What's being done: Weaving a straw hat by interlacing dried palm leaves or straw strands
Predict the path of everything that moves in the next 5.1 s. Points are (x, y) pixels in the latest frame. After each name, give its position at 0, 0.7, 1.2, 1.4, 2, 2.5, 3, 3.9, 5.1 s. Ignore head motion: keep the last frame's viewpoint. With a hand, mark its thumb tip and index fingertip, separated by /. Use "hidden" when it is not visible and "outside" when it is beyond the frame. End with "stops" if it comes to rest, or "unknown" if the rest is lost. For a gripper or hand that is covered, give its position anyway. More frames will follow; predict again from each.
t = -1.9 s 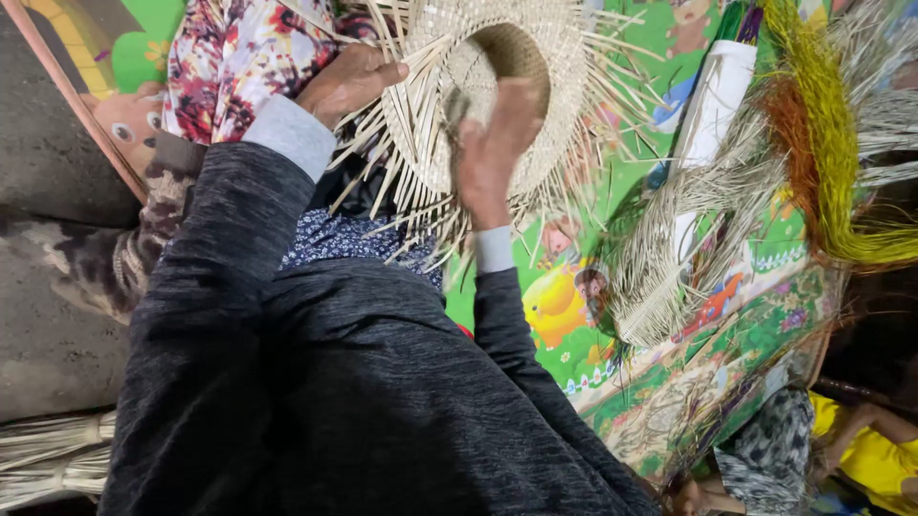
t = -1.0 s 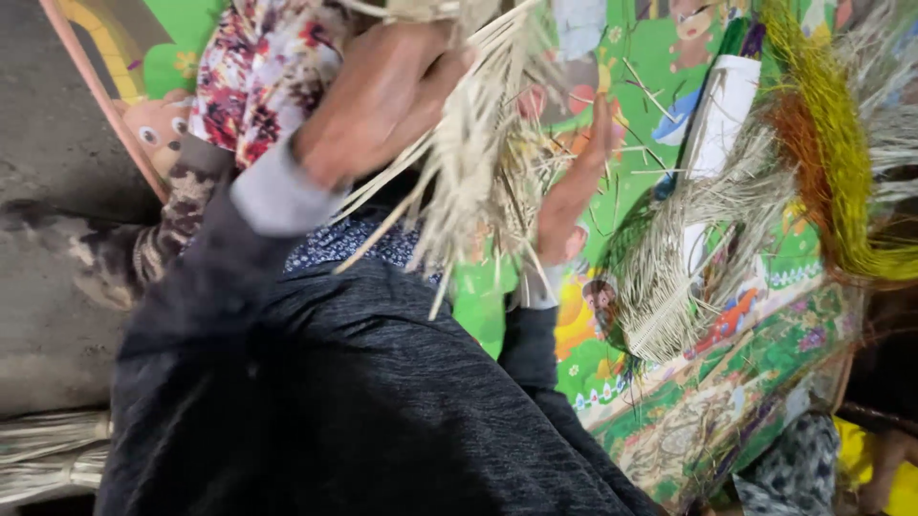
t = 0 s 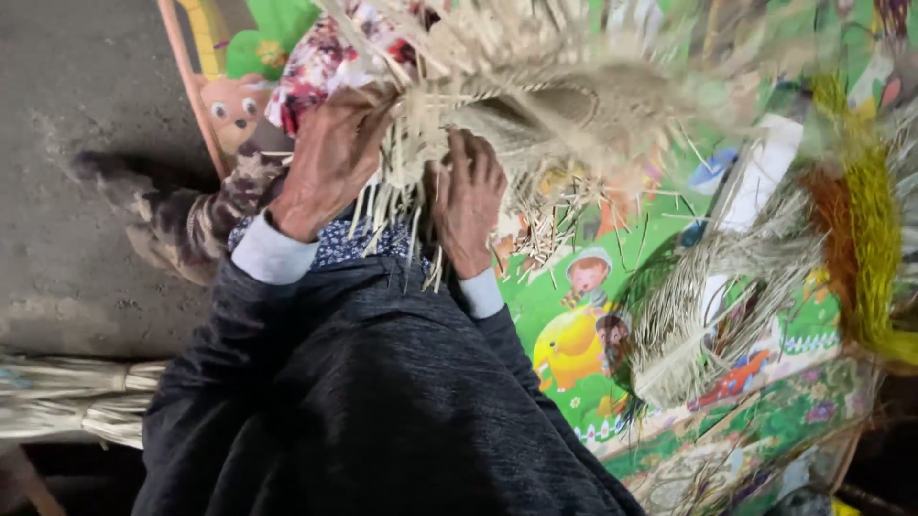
partly woven straw hat: (524, 97) (504, 77) (510, 79) (507, 83) (503, 83) (503, 81) (511, 78) (514, 68) (520, 72)
left hand: (394, 113)/(398, 111) (386, 90)/(386, 98) (390, 102)/(388, 105) (401, 87)/(381, 99) (366, 103)/(355, 127) (355, 98)/(355, 110) (361, 100)/(364, 109) (391, 91)/(391, 99) (370, 119)/(382, 123)
right hand: (433, 163)/(453, 128) (404, 115)/(403, 81) (418, 112)/(427, 98) (367, 169)/(361, 159) (397, 130)/(388, 120) (374, 117)/(386, 121) (397, 113)/(398, 111) (412, 87)/(427, 81) (408, 107)/(419, 95)

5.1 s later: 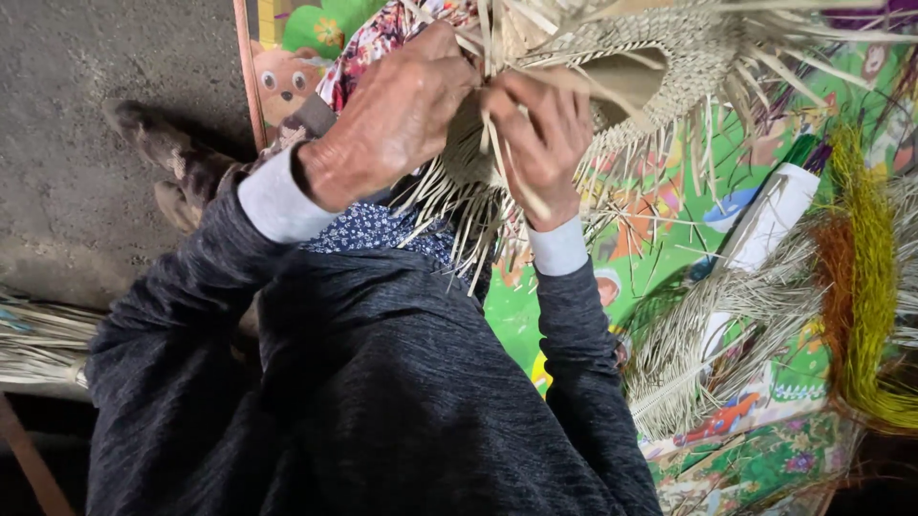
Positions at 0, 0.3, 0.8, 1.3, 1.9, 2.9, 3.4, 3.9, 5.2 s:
partly woven straw hat: (595, 80) (596, 72) (596, 76) (589, 78) (600, 80) (599, 88) (594, 82) (602, 105) (595, 92)
left hand: (435, 107)/(450, 112) (466, 82)/(461, 96) (473, 98)/(478, 89) (465, 84)/(457, 102) (471, 104)/(486, 93) (487, 91)/(477, 100) (464, 97)/(458, 88) (478, 94)/(449, 99) (435, 104)/(464, 99)
right hand: (479, 99)/(491, 90) (482, 101)/(483, 101) (514, 82)/(509, 65) (478, 101)/(488, 107) (499, 72)/(500, 49) (469, 128)/(488, 122) (491, 110)/(501, 79) (408, 171)/(409, 187) (475, 92)/(481, 97)

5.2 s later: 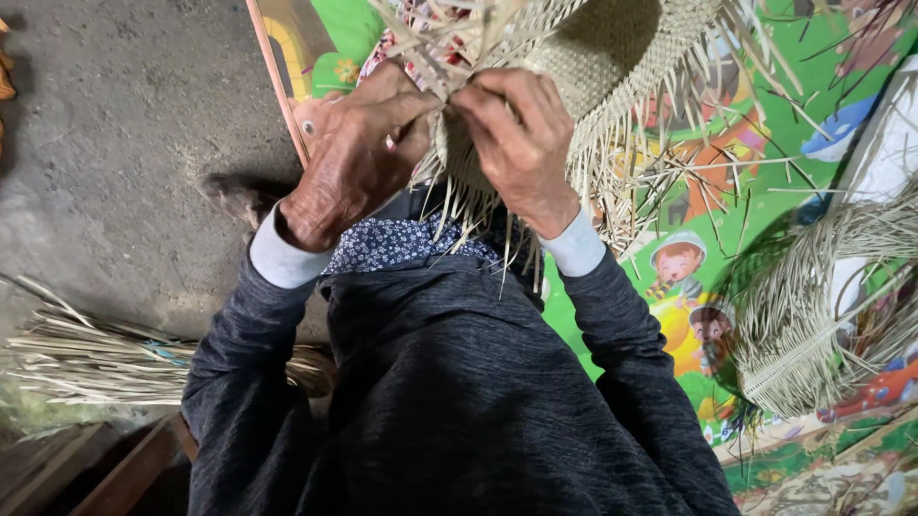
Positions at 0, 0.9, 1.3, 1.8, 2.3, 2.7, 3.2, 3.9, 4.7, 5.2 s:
left hand: (422, 113)/(448, 101) (427, 101)/(425, 118) (423, 109)/(438, 94) (427, 111)/(443, 108) (440, 107)/(447, 112) (439, 107)/(446, 91) (434, 91)/(436, 115) (442, 98)/(450, 96) (444, 82)/(437, 87) (423, 93)/(429, 98)
right hand: (462, 90)/(467, 93) (560, 113)/(552, 120) (440, 110)/(439, 87) (459, 118)/(457, 105) (432, 91)/(440, 83) (442, 88)/(449, 74) (457, 111)/(456, 102) (468, 66)/(480, 63) (459, 102)/(460, 68) (454, 112)/(476, 113)

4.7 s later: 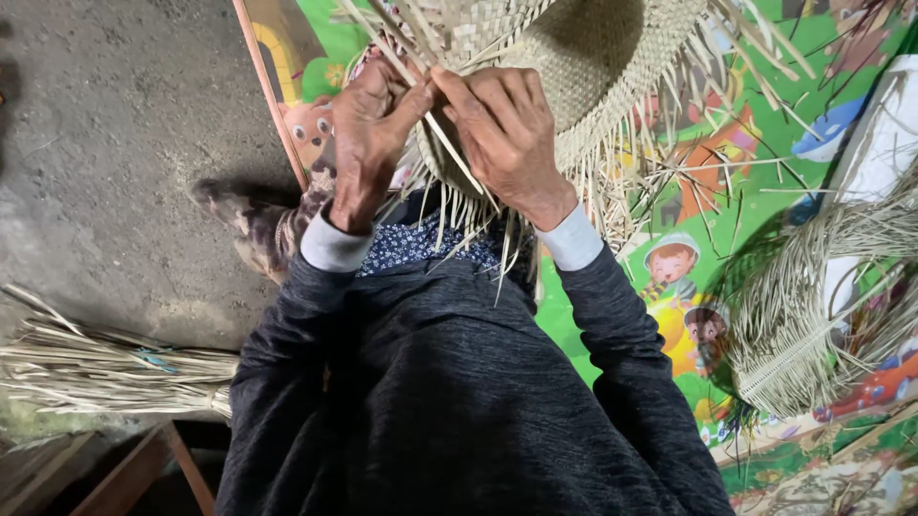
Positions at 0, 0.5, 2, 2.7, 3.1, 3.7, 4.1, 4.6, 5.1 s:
left hand: (431, 83)/(425, 88) (412, 94)/(418, 99) (405, 104)/(429, 98) (405, 95)/(410, 107) (407, 99)/(387, 122) (426, 84)/(429, 83) (417, 92)/(428, 92) (415, 77)/(420, 102) (443, 99)/(453, 91)
right hand: (447, 103)/(447, 68) (442, 112)/(465, 113) (430, 90)/(446, 85) (549, 48)/(560, 29) (416, 92)/(413, 60) (435, 100)/(434, 91) (419, 64)/(427, 45) (447, 99)/(442, 85) (454, 77)/(444, 63)

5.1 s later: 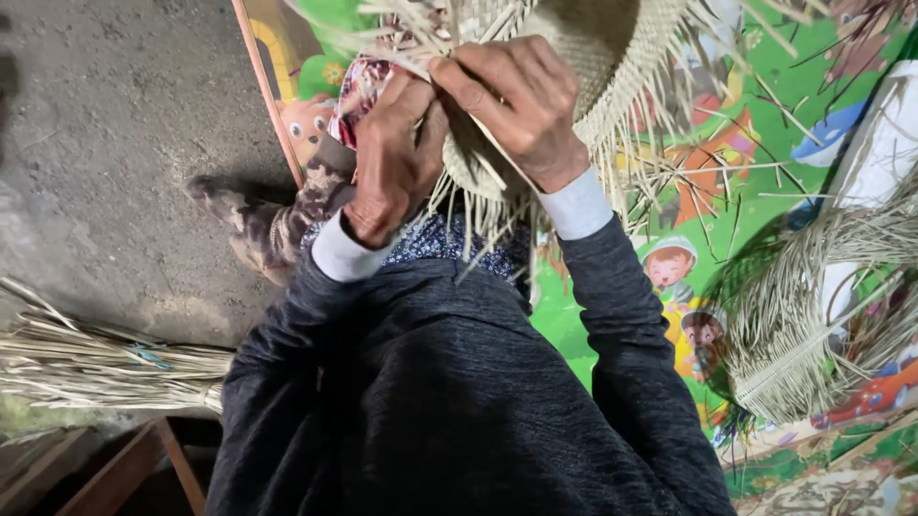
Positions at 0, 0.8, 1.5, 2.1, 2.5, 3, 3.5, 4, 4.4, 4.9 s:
partly woven straw hat: (562, 43) (555, 58) (558, 75) (556, 64) (531, 69) (528, 79) (539, 75) (539, 72) (530, 69) (544, 68)
left hand: (437, 98)/(447, 91) (430, 90)/(424, 115) (449, 111)/(442, 97) (430, 105)/(427, 98) (410, 98)/(405, 90) (397, 134)/(346, 91) (408, 115)/(411, 90) (410, 113)/(393, 137) (412, 106)/(426, 74) (424, 104)/(423, 107)
right hand: (446, 76)/(436, 62) (450, 120)/(455, 103) (457, 121)/(447, 98) (446, 114)/(445, 91) (388, 181)/(388, 170) (406, 172)/(406, 161) (404, 135)/(430, 132) (435, 105)/(438, 104) (428, 95)/(437, 93) (531, 53)/(525, 56)

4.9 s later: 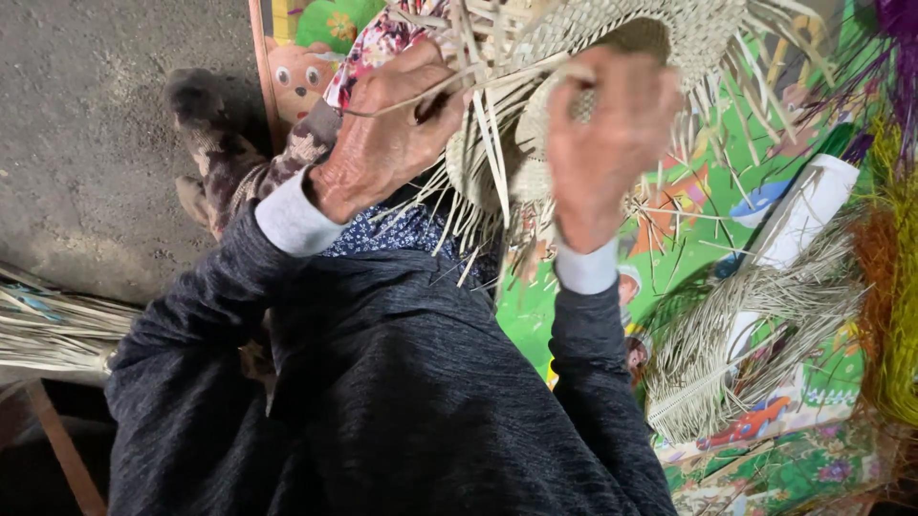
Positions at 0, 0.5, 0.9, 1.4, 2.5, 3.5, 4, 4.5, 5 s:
left hand: (465, 87)/(463, 90) (455, 83)/(473, 81) (447, 91)/(461, 90) (456, 89)/(476, 95) (465, 73)/(434, 103) (471, 77)/(464, 88) (470, 79)/(450, 103) (482, 67)/(418, 86) (494, 76)/(497, 65)
right hand: (584, 64)/(579, 66) (467, 107)/(483, 76) (467, 81)/(473, 68) (477, 69)/(475, 62) (482, 114)/(479, 100) (503, 70)/(505, 35) (515, 51)/(520, 41) (475, 141)/(480, 130) (503, 99)/(506, 66)

